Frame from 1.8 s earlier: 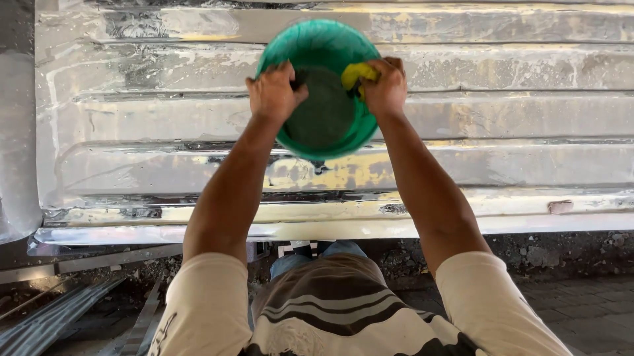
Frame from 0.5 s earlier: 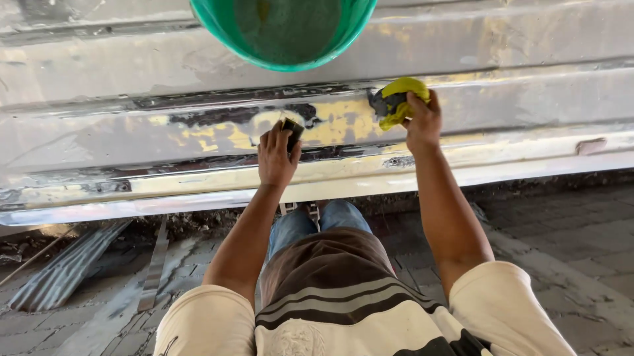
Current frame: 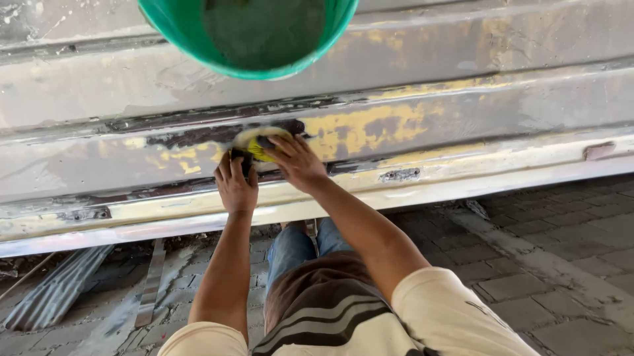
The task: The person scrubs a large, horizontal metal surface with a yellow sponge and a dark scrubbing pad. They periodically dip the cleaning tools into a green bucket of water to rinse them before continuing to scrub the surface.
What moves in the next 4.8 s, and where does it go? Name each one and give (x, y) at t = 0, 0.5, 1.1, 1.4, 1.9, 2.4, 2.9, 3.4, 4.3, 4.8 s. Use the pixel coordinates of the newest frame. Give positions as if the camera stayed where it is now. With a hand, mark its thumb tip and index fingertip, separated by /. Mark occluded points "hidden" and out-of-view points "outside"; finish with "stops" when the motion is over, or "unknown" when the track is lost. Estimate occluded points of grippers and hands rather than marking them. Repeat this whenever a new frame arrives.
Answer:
yellow sponge: (262, 147) (333, 115) (358, 135) (363, 132) (365, 136) (371, 139) (382, 141) (365, 153) stops
dark scrubbing pad: (241, 159) (235, 157) (235, 160) (235, 159) (235, 163) (235, 158) (339, 150) (325, 171) (349, 181) (318, 188)
left hand: (252, 167)/(239, 157) (248, 165)/(233, 155) (247, 166)/(234, 159) (246, 166)/(234, 159) (241, 171)/(232, 156) (241, 171)/(235, 159) (337, 163)/(344, 153) (316, 179)/(332, 172) (336, 198)/(347, 185) (309, 198)/(322, 190)
right hand: (278, 168)/(265, 148) (326, 135)/(336, 114) (361, 152)/(366, 132) (365, 153)/(371, 131) (366, 155)/(374, 134) (372, 157)/(382, 138) (379, 156)/(392, 143) (365, 169)/(374, 154) stops

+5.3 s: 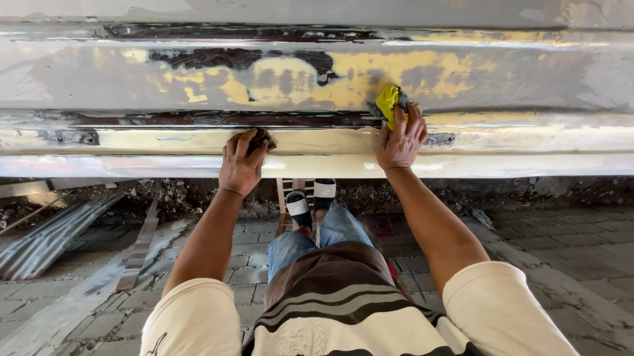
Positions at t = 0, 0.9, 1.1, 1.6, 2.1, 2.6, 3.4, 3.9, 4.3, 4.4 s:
yellow sponge: (389, 102) (394, 96) (396, 97) (401, 104) (404, 102) (405, 102) (398, 102) (401, 101) (378, 92) (349, 88)
dark scrubbing pad: (262, 140) (267, 141) (266, 141) (270, 144) (298, 143) (271, 134) (278, 94) (251, 81) (155, 93) (191, 88)
left hand: (264, 154)/(269, 143) (270, 158)/(272, 145) (269, 157)/(270, 144) (274, 158)/(276, 147) (294, 157)/(304, 145) (281, 149)/(289, 139) (291, 108)/(290, 95) (259, 92)/(255, 78) (185, 97)/(178, 86) (204, 97)/(195, 83)
right hand: (385, 124)/(398, 104) (391, 120)/(406, 99) (392, 121)/(406, 100) (397, 126)/(413, 106) (400, 124)/(416, 105) (401, 124)/(416, 104) (394, 124)/(407, 105) (396, 121)/(411, 102) (372, 112)/(385, 94) (345, 109)/(355, 88)

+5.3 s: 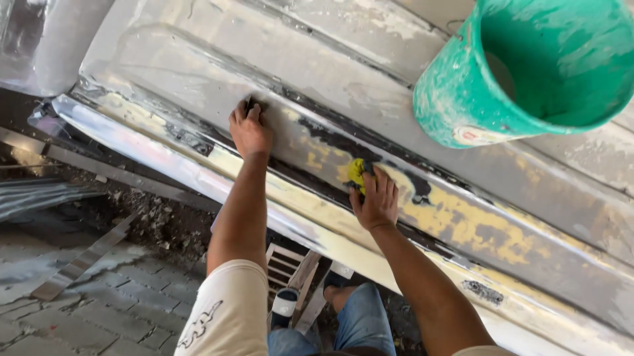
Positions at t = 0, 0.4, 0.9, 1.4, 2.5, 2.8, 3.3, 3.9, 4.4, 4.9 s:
yellow sponge: (359, 173) (358, 172) (361, 172) (361, 169) (363, 172) (376, 177) (375, 175) (389, 189) stops
dark scrubbing pad: (252, 105) (312, 113) (295, 105) (275, 101) (286, 102) (332, 158) (335, 162) (303, 143) (336, 158) (311, 148)
left hand: (268, 116)/(270, 106) (312, 132)/(315, 123) (301, 121)/(300, 113) (281, 115)/(282, 107) (304, 119)/(295, 108) (332, 172)/(334, 167) (332, 178)/(336, 166) (300, 155)/(301, 147) (336, 169)/(344, 162) (317, 155)/(311, 153)
right hand: (353, 191)/(365, 174) (354, 190)/(366, 172) (356, 188)/(368, 172) (356, 188)/(368, 171) (366, 188)/(371, 168) (379, 182)/(389, 166) (378, 185)/(384, 168) (389, 200)/(398, 183) stops

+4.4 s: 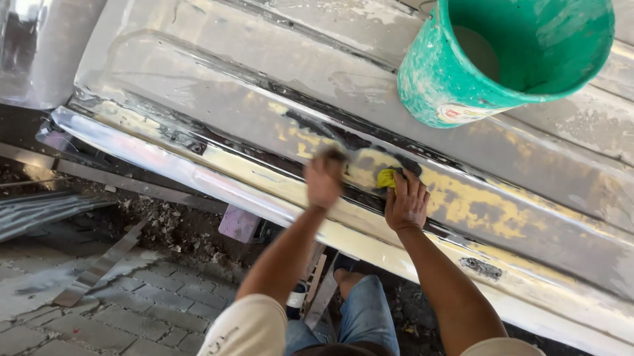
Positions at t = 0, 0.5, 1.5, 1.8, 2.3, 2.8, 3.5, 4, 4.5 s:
dark scrubbing pad: (335, 156) (309, 148) (293, 139) (289, 139) (300, 130) (282, 114) (326, 133) (324, 137) (297, 136)
left hand: (335, 168)/(343, 160) (316, 155)/(310, 154) (297, 147)/(291, 138) (288, 162)/(289, 162) (305, 143)/(302, 133) (306, 136)/(300, 122) (330, 146)/(322, 132) (328, 151)/(319, 138) (304, 151)/(303, 142)

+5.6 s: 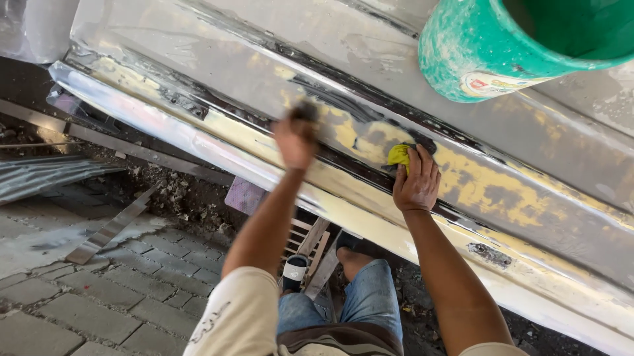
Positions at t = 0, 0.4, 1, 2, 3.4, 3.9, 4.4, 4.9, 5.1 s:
yellow sponge: (399, 155) (403, 154) (401, 154) (402, 155) (489, 194) (268, 99) (492, 190) (273, 74) (314, 124)
dark scrubbing pad: (305, 112) (276, 92) (311, 109) (302, 102) (276, 127) (272, 130) (276, 126) stops
left hand: (309, 127)/(311, 124) (284, 108)/(281, 107) (316, 126)/(316, 121) (307, 116)/(305, 113) (285, 138)/(275, 134) stops
right hand: (403, 164)/(412, 147) (404, 164)/(413, 147) (404, 165)/(414, 147) (405, 165)/(415, 147) (477, 197)/(502, 196) (277, 117)/(271, 99) (473, 191)/(497, 184) (287, 100)/(278, 73) (323, 147)/(317, 127)

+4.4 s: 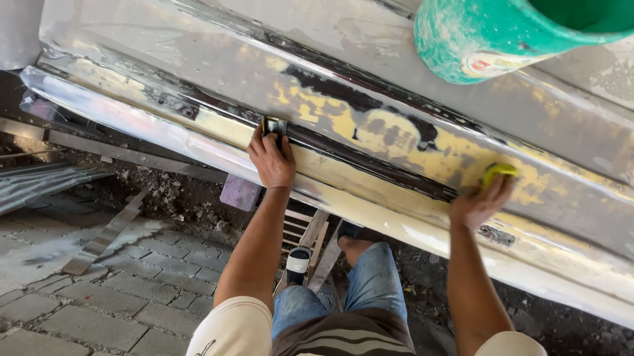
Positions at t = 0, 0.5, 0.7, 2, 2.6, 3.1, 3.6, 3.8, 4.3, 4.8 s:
yellow sponge: (498, 175) (267, 74) (314, 122) (459, 182) (462, 181) (461, 182) (428, 175) (428, 173) stops
dark scrubbing pad: (275, 128) (273, 129) (274, 127) (393, 136) (353, 112) (335, 133) (320, 135) (284, 122) (260, 120) (270, 120)
left hand: (285, 137)/(275, 134) (284, 139)/(273, 135) (284, 138)/(273, 135) (388, 151)/(399, 145) (351, 130)/(351, 125) (340, 151)/(342, 145) (323, 151)/(327, 143) (292, 134)/(290, 129) (271, 129)/(268, 128) (279, 132)/(278, 128)
right hand: (479, 177)/(503, 169) (283, 99)/(272, 72) (326, 145)/(318, 125) (443, 193)/(462, 183) (442, 192)/(463, 181) (441, 192)/(462, 182) (410, 190)/(428, 173) stops

